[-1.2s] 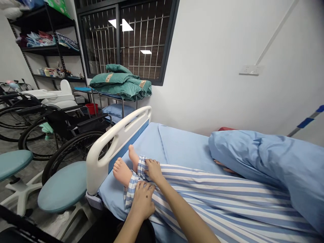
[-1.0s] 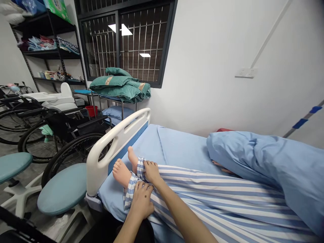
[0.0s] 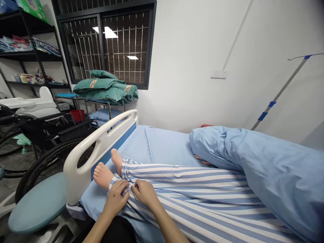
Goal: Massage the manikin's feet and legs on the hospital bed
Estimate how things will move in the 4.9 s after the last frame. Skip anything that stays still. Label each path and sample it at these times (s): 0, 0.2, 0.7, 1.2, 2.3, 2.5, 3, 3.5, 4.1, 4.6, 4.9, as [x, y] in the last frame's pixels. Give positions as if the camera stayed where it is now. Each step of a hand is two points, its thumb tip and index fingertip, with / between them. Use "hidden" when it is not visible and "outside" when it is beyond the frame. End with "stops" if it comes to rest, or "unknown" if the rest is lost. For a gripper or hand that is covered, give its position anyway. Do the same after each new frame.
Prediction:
left hand: [127, 190]/[130, 185] [114, 192]/[109, 188] [102, 190]/[102, 192] [112, 196]/[109, 197] [131, 180]/[131, 183] [130, 180]/[131, 184] [140, 171]/[138, 176] [137, 173]/[135, 178] stops
right hand: [133, 186]/[136, 187] [133, 186]/[136, 188] [134, 186]/[136, 189] [134, 186]/[136, 188] [142, 179]/[143, 186] [142, 184]/[143, 190] [144, 182]/[144, 189] [142, 182]/[145, 188] [143, 158]/[143, 163] stops

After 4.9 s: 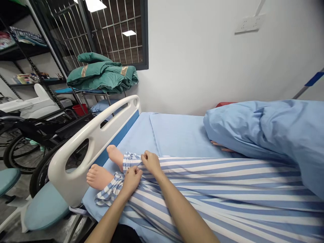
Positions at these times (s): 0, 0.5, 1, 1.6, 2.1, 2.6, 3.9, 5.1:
left hand: [140, 171]/[138, 175] [141, 172]/[139, 176] [136, 170]/[134, 175] [106, 147]/[107, 146] [117, 149]/[116, 148] [115, 149]/[115, 147] [111, 152]/[113, 148] [114, 149]/[114, 147]
right hand: [143, 155]/[145, 159] [143, 155]/[144, 159] [142, 156]/[144, 159] [113, 163]/[117, 148] [117, 164]/[120, 156] stops

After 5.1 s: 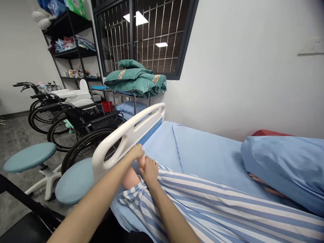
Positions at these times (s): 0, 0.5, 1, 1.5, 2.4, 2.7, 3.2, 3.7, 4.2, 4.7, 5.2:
left hand: [143, 151]/[141, 149] [136, 157]/[135, 159] [129, 164]/[127, 162] [133, 163]/[132, 163] [128, 162]/[126, 165] [131, 161]/[131, 162] [128, 164]/[127, 164] [128, 164]/[124, 164] [131, 161]/[129, 163] [124, 161]/[128, 166] [128, 166]/[130, 167]
right hand: [142, 167]/[144, 159] [142, 167]/[144, 160] [139, 176]/[140, 166] [130, 192]/[134, 183] [130, 192]/[135, 183] [130, 192]/[135, 182] [129, 192]/[135, 182] [129, 193]/[135, 183] [129, 192]/[136, 182] [133, 184]/[137, 177] unknown

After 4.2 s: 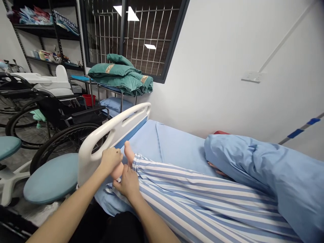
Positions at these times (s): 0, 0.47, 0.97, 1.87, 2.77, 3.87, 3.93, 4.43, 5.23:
left hand: [120, 153]/[117, 155] [113, 152]/[116, 158] [116, 158]/[117, 159] [115, 157]/[116, 159] [114, 157]/[118, 159] [114, 157]/[117, 159] [114, 157]/[117, 159] [114, 157]/[117, 159] [120, 170]/[118, 165]
right hand: [117, 181]/[123, 172] [120, 173]/[124, 167] unknown

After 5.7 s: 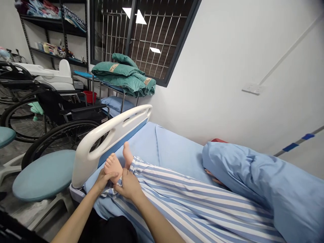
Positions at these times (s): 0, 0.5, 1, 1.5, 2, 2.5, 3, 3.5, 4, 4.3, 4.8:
left hand: [116, 171]/[117, 169] [114, 174]/[112, 171] [118, 172]/[117, 169] [117, 171]/[113, 169] [118, 171]/[116, 168] [114, 178]/[114, 180] [121, 192]/[119, 194] [120, 187]/[117, 189] [127, 187]/[132, 183] [128, 182]/[133, 178] [140, 178]/[144, 175]
right hand: [116, 186]/[121, 175] [116, 186]/[121, 176] [116, 186]/[122, 175] [115, 188]/[122, 175] [115, 188]/[122, 174] [117, 182]/[122, 174] [127, 174]/[124, 171] [129, 172]/[125, 170] [136, 168]/[131, 167] [142, 186]/[139, 182] [137, 195]/[135, 187]

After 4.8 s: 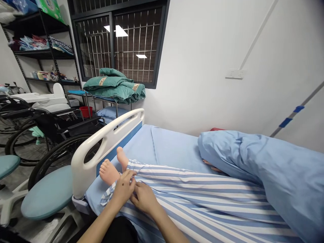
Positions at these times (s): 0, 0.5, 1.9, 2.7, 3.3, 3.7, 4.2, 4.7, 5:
left hand: [132, 178]/[137, 175] [136, 174]/[139, 174] [148, 156]/[147, 161] [147, 157]/[147, 163] [152, 155]/[154, 160] [154, 157]/[155, 162] [161, 153]/[162, 159] [163, 159]/[164, 163] [165, 158]/[165, 163]
right hand: [132, 194]/[131, 188] [137, 186]/[133, 188] [150, 157]/[150, 163] [149, 155]/[150, 162] [156, 152]/[156, 158] [158, 154]/[159, 161] [164, 153]/[164, 159] [166, 154]/[168, 161] [169, 156]/[170, 163]

